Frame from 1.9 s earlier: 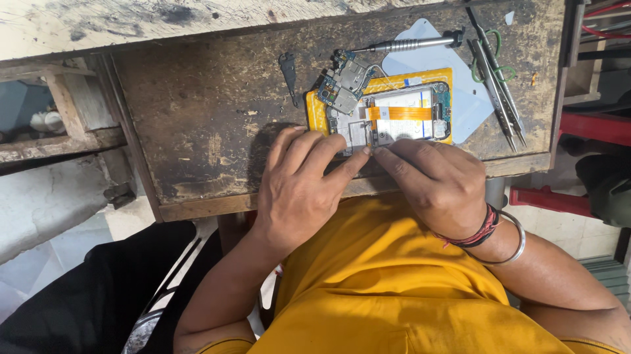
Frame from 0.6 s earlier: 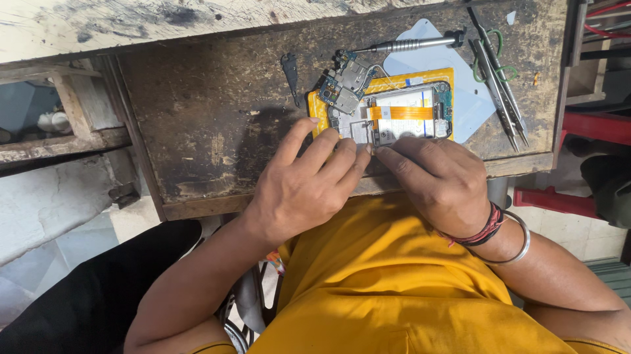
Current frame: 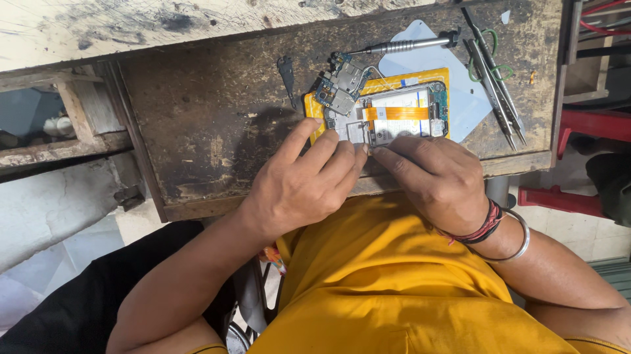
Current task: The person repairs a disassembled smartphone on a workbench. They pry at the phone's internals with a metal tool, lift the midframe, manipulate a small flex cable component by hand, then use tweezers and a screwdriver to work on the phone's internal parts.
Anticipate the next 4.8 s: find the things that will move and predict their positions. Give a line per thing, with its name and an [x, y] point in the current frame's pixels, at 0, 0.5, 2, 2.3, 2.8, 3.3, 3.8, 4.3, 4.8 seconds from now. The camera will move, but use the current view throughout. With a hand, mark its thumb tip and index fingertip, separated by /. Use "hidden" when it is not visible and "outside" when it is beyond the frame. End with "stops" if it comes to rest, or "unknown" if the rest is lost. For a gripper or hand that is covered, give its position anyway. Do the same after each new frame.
small flex cable: [370, 150] [367, 151] [364, 154] [366, 156] [362, 159] [360, 159] [359, 160] [366, 162] [378, 161]
opened smartphone: [386, 119] [385, 118] [380, 126] [380, 126] [377, 128] [377, 129] [377, 131] [360, 141] [360, 141]
left hand: [348, 170]/[358, 146] [349, 165]/[357, 146] [340, 172]/[352, 149] [338, 175]/[354, 153] [338, 172]/[348, 154] [335, 171]/[347, 154] [337, 172]/[346, 156] [276, 160]/[274, 152] [247, 163]/[237, 152]
right hand: [399, 170]/[379, 152] [398, 171]/[378, 152] [392, 179]/[370, 154] [389, 178]/[374, 156] [382, 183]/[371, 160] [382, 183]/[369, 161] [385, 178]/[370, 160] [383, 168]/[377, 161] [389, 162]/[393, 158]

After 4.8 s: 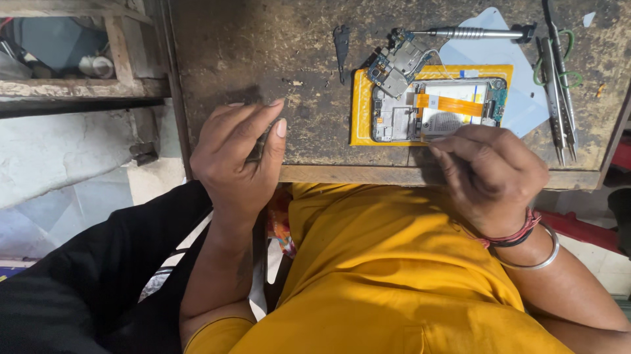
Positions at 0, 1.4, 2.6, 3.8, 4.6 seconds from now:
small flex cable: [426, 143] [425, 128] [427, 122] hidden hidden
left hand: [282, 120]/[275, 104] [308, 187]/[308, 180] [311, 194]/[308, 189] [346, 163]/[348, 118] [360, 160]/[352, 124]
right hand: [438, 146]/[445, 141] [439, 133]/[446, 130] [436, 123]/[444, 125] [526, 152]/[534, 153] [470, 152]/[482, 150]

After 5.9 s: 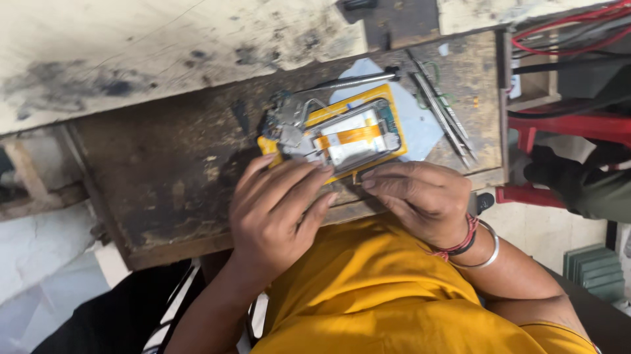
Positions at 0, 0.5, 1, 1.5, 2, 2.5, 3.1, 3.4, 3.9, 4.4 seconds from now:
small flex cable: [356, 177] [346, 181] [334, 176] [334, 179] [340, 181] [356, 176] [359, 171] stops
opened smartphone: [342, 141] [342, 132] [350, 130] [351, 131] [347, 135] [356, 135] [362, 134] [366, 136] [367, 138] [366, 141]
left hand: [331, 193]/[325, 170] [345, 180]/[334, 175] [334, 179]/[323, 177] [334, 180]/[323, 180] [322, 171]/[317, 154] [327, 175]/[327, 160] [338, 188]/[342, 170] [345, 188]/[350, 172] stops
right hand: [374, 192]/[372, 185] [362, 188]/[361, 183] [356, 191]/[345, 175] [358, 195]/[343, 179] [366, 196]/[353, 177] [380, 191]/[364, 172] [377, 185]/[366, 169] [383, 186]/[367, 166] [381, 187]/[368, 168] [375, 186]/[369, 171]

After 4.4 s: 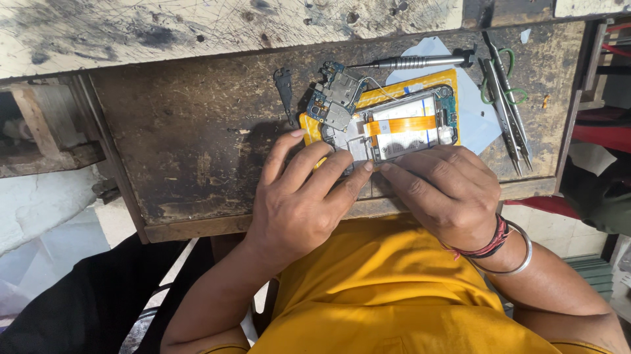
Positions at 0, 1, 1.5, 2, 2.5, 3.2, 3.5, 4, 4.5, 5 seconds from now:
left hand: [354, 186]/[364, 167] [352, 187]/[362, 167] [350, 185]/[358, 165] [351, 183]/[358, 165] [353, 183]/[360, 164] [349, 179]/[356, 160] stops
right hand: [389, 183]/[386, 164] [389, 186]/[381, 168] [391, 188]/[379, 168] stops

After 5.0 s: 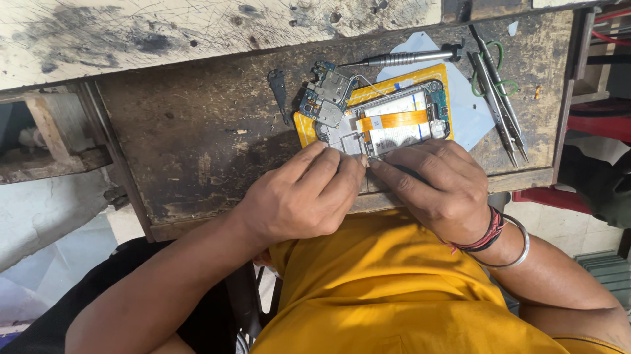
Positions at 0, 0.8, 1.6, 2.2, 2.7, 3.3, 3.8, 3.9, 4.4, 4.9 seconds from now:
metal tweezers: [493, 108] [493, 108] [497, 93] [564, 92] [563, 144] [487, 198] [472, 169] [469, 170] stops
left hand: [348, 174]/[355, 156] [345, 172]/[351, 162] [350, 172]/[353, 164] [352, 170]/[355, 162] [369, 180]/[367, 161] [381, 185]/[380, 171] [353, 178]/[352, 155] [352, 178]/[350, 156] [350, 179]/[352, 157] [342, 182]/[354, 157]
right hand: [389, 185]/[376, 164] [417, 169]/[425, 163] [505, 135]/[525, 120] [537, 127]/[560, 115] [508, 158]/[536, 149] [424, 201]/[434, 194] [407, 168]/[413, 162] stops

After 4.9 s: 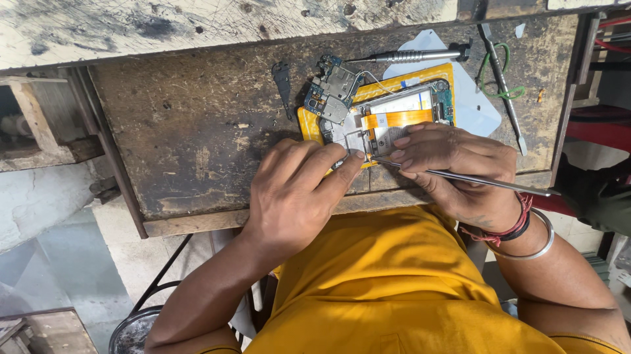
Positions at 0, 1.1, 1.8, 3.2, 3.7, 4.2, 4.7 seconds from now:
metal tweezers: [463, 177] [464, 172] [460, 176] [458, 176] [458, 178] [454, 178] [500, 181]
right hand: [406, 171]/[407, 165] [403, 167]/[408, 160] [400, 167]/[403, 162] [401, 170]/[402, 166] [400, 170]/[400, 167] [400, 169]/[399, 166] [439, 169]/[452, 160]

